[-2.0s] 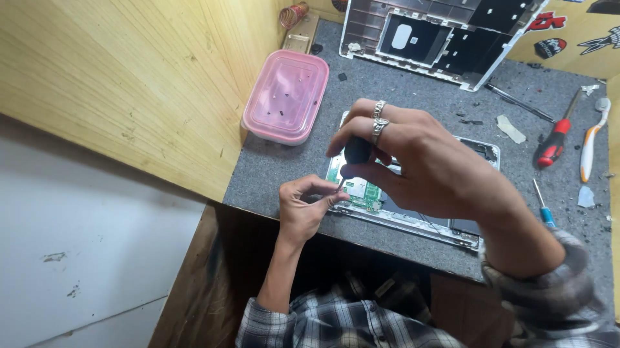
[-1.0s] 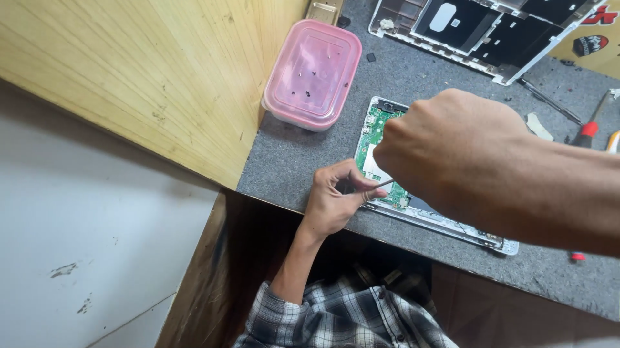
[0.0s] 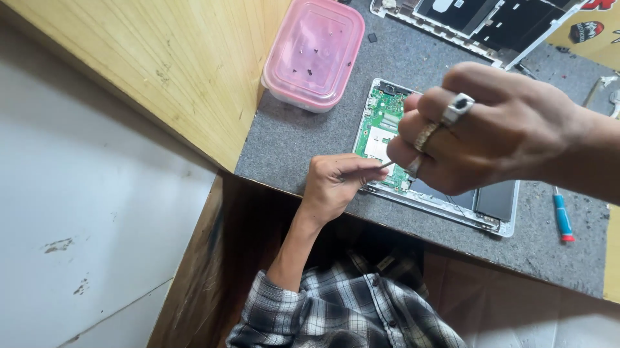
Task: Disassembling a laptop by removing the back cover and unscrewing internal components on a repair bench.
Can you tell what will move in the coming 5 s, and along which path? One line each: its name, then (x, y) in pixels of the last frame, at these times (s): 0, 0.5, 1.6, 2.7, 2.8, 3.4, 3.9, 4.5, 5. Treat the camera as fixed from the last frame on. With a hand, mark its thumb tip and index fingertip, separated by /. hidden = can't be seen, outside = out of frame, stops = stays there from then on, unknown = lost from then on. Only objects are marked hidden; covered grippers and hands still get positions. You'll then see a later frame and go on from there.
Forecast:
black-handled screwdriver: (392, 162) (407, 136) (405, 168) (419, 154) (414, 149) (468, 185) (464, 181) (458, 178) (457, 177)
left hand: (382, 179)/(383, 166) (379, 173)/(381, 160) (370, 177)/(375, 184) (388, 181)/(392, 160) (370, 184)/(378, 148) (344, 172)/(367, 160) (357, 180)/(355, 171) (366, 184)/(362, 165) (369, 180)/(365, 173)
right hand: (387, 104)/(432, 143) (438, 124)/(482, 125) (374, 186)/(413, 192) (427, 151)/(490, 135) (419, 144)/(479, 129) (478, 190)/(489, 187) (477, 186)/(485, 182) (470, 184)/(484, 180) (464, 182)/(498, 186)

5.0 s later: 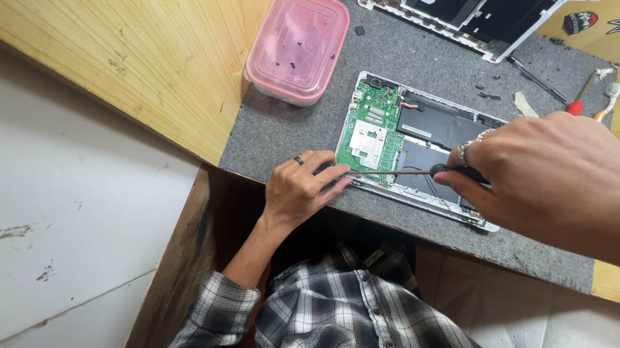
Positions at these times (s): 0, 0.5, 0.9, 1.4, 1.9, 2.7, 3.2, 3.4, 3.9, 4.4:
black-handled screwdriver: (434, 172) (431, 162) (420, 157) (389, 142) (387, 142) (389, 144) (390, 138) (392, 135) (372, 140) (355, 144)
left hand: (350, 175)/(347, 168) (349, 170)/(348, 165) (349, 174)/(346, 165) (349, 172)/(346, 167) (346, 170)/(344, 164) (345, 171)/(347, 165) (343, 170)/(345, 163) (343, 170)/(346, 163) (353, 160)/(350, 172) (345, 157)/(356, 152)
right hand: (439, 177)/(475, 181) (438, 163)/(466, 159) (423, 158)/(476, 168) (390, 134)/(445, 141) (389, 124)/(431, 139) (397, 119)/(438, 138) (391, 126)/(429, 121) (392, 121)/(431, 121) (383, 152)/(422, 156) (375, 114)/(401, 123)

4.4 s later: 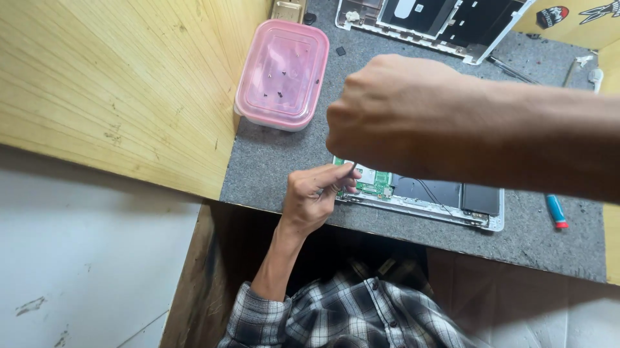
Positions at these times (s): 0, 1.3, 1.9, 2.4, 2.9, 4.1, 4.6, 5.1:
black-handled screwdriver: (353, 167) (376, 152) (383, 165) hidden hidden hidden hidden hidden
left hand: (345, 178)/(355, 172) (365, 187)/(361, 180) (383, 183)/(392, 184) (369, 176)/(366, 197) (325, 148)/(316, 147) (387, 188)/(392, 188) (381, 198)/(354, 201) (380, 193)/(383, 195)
right hand: (368, 139)/(394, 145) (372, 149)/(409, 131) (419, 159)/(396, 166) (402, 163)/(428, 172) (322, 159)/(344, 170) (403, 199)/(391, 182) (409, 195)/(439, 196) (411, 175)/(456, 192)

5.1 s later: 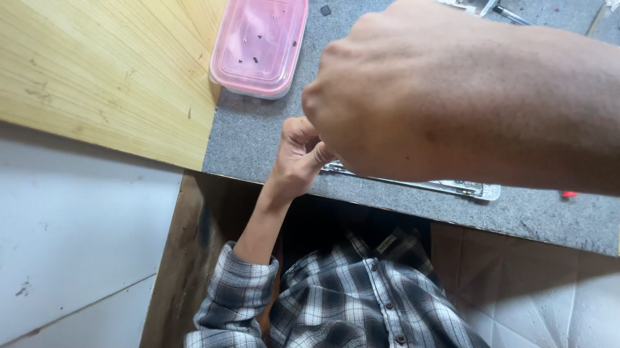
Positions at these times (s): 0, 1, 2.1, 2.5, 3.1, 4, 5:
black-handled screwdriver: hidden (293, 115) (308, 79) stops
small blue screwdriver with red cap: (568, 194) (568, 194) (558, 128) (553, 123) (552, 123) (336, 148) (322, 148)
left hand: (335, 146)/(346, 152) (279, 141)/(279, 130) (295, 110)/(298, 93) (293, 110)/(295, 96) (294, 110)/(300, 95) (324, 171)/(317, 152) (328, 163)/(317, 155)
right hand: (358, 123)/(403, 137) (545, 149)/(557, 137) (542, 140)/(541, 122) (531, 138)/(535, 122) (527, 137)/(535, 123) (355, 166)/(345, 159) (349, 165)/(337, 162)

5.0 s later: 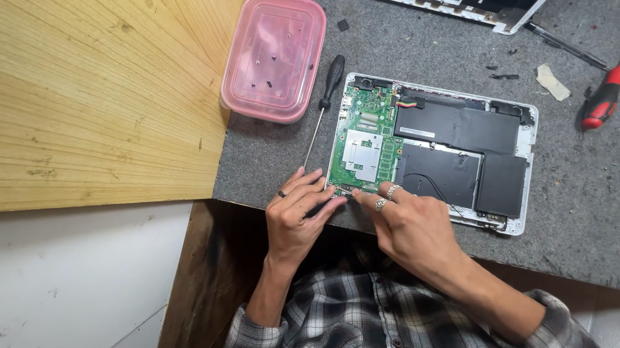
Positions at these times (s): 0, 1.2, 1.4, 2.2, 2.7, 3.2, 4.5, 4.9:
small blue screwdriver with red cap: (346, 191) (347, 191) (348, 192) (535, 196) (544, 188) (543, 185) (536, 183) (534, 183)
green laptop motherboard: (365, 143) (365, 143) (365, 143) (369, 138) (374, 136) (367, 134) (403, 152) (421, 140)
left hand: (348, 198)/(337, 189) (334, 187)/(339, 168) (336, 186)/(341, 170) (338, 179)/(342, 166) (363, 151)/(342, 114) (355, 145)/(339, 123) (408, 176)/(372, 145) (444, 174)/(398, 127)
right hand: (372, 204)/(358, 197) (377, 210)/(356, 191) (378, 210)/(357, 193) (527, 185)/(528, 173) (538, 186)/(533, 177) (538, 186)/(534, 178) (529, 185)/(531, 171) (528, 184)/(530, 171)

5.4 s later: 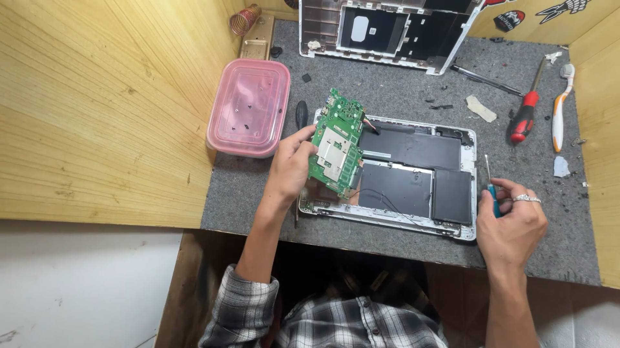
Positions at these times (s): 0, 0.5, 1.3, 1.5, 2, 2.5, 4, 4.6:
small blue screwdriver with red cap: (491, 191) (494, 188) (499, 180) stops
green laptop motherboard: (336, 144) (332, 152) (330, 153) (332, 152) (337, 151) (335, 149) (310, 137) (317, 136)
left hand: (311, 144)/(315, 122) (302, 157)/(315, 133) (303, 160)/(312, 136) (304, 162)/(312, 136) (323, 150)/(324, 136) (318, 147)/(317, 135) (298, 141)/(293, 127) (305, 145)/(298, 133)
right hand: (488, 193)/(491, 182) (405, 139)/(401, 124) (380, 131)/(384, 133) (381, 129)/(378, 124) (370, 125)/(366, 126) (373, 125)/(368, 126) (350, 193)/(348, 190) (351, 192)/(353, 192)

